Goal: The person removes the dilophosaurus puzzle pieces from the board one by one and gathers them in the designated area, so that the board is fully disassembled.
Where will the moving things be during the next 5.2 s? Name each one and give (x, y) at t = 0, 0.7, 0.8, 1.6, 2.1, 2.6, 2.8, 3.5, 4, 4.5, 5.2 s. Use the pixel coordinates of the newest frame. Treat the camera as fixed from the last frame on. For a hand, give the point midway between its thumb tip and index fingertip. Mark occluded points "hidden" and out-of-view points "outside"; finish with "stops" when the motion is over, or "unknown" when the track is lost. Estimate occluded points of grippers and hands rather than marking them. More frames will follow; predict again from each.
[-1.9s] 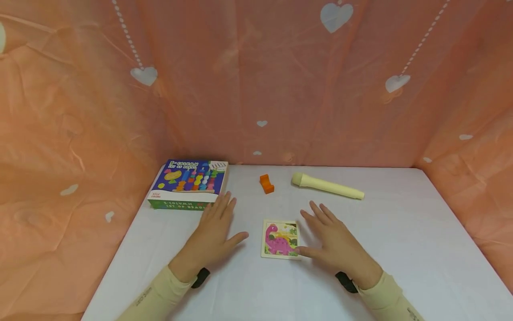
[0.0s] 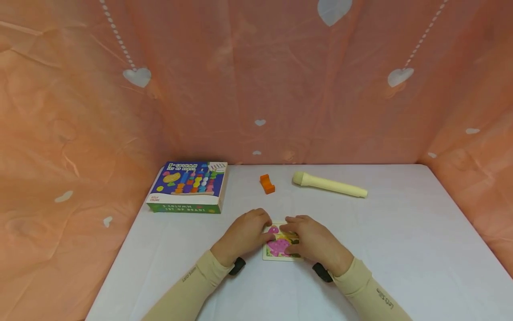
pink dinosaur head puzzle piece: (274, 230) (274, 230) (274, 230) (274, 228) (273, 228) (272, 229) (271, 228) (210, 234) (201, 234) stops
left hand: (270, 232) (270, 231) (269, 231) (271, 230) (272, 227) (269, 223) (266, 220) (206, 228) (194, 231) (196, 231) (253, 230)

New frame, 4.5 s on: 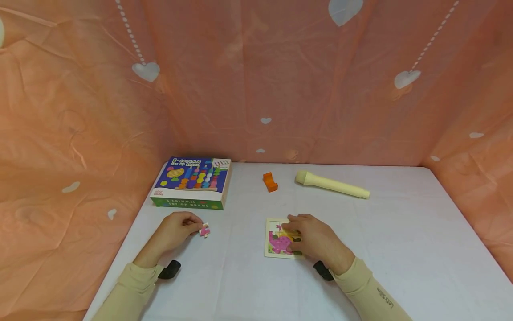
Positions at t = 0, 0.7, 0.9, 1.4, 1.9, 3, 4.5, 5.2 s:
pale yellow puzzle piece: (283, 226) (283, 226) (283, 226) (283, 226) (283, 226) (287, 227) (286, 226) (228, 222)
left hand: (198, 227) (256, 227) (275, 230) (277, 231) (278, 232) (277, 227) (278, 225) (219, 222)

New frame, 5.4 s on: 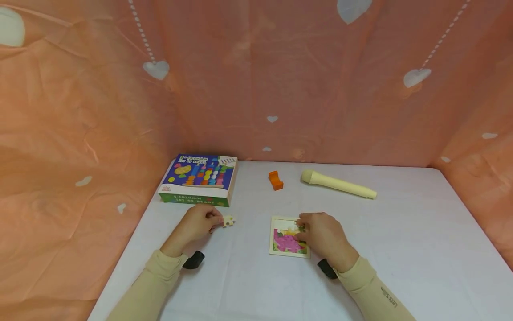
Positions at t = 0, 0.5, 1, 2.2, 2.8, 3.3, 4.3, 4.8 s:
green foliage corner puzzle piece: (299, 226) (299, 226) (299, 226) (302, 226) (302, 226) (300, 224) (245, 217) (246, 218)
left hand: (218, 221) (220, 220) (235, 218) (294, 229) (294, 228) (291, 226) (237, 220) (239, 221)

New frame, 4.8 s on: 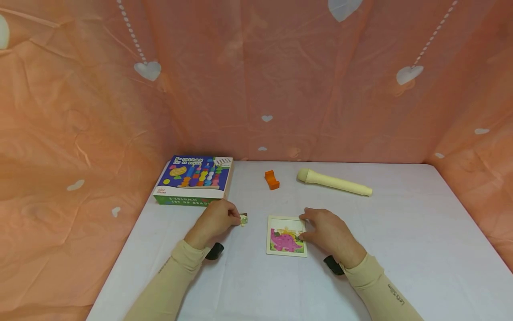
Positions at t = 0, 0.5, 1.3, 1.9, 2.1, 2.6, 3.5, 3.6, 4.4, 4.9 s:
left hand: (236, 222) (234, 216) (275, 232) (274, 236) (273, 236) (273, 236) (273, 233) stops

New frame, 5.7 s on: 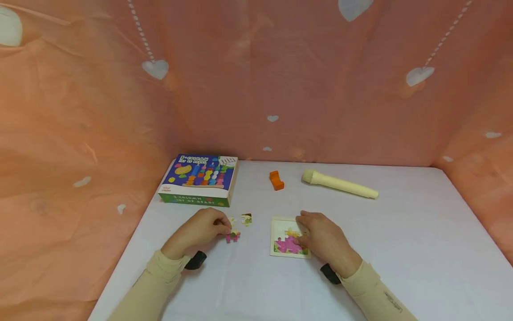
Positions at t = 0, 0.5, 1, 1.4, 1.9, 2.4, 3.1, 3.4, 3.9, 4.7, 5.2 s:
pink and green puzzle piece: (232, 236) (217, 241) (213, 241) stops
pink and yellow puzzle piece: (290, 236) (290, 236) (290, 236) (290, 236) (290, 236) (290, 236) (290, 236) (290, 236) (292, 237) (292, 236) (275, 233)
left hand: (226, 232) (211, 238) (208, 238) (210, 235) (267, 231) (289, 236) (290, 236) (290, 234) (289, 232) (288, 228) (272, 224)

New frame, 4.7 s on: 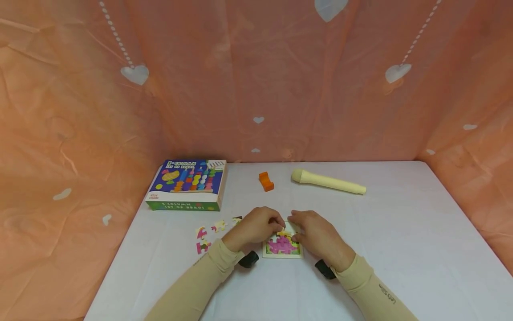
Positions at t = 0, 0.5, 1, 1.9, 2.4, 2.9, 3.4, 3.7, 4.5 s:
pink and yellow puzzle piece: (283, 236) (266, 235) (222, 238) (219, 241) stops
left hand: (279, 228) (263, 226) (218, 230) (215, 233) (236, 226) (283, 237) (287, 239) stops

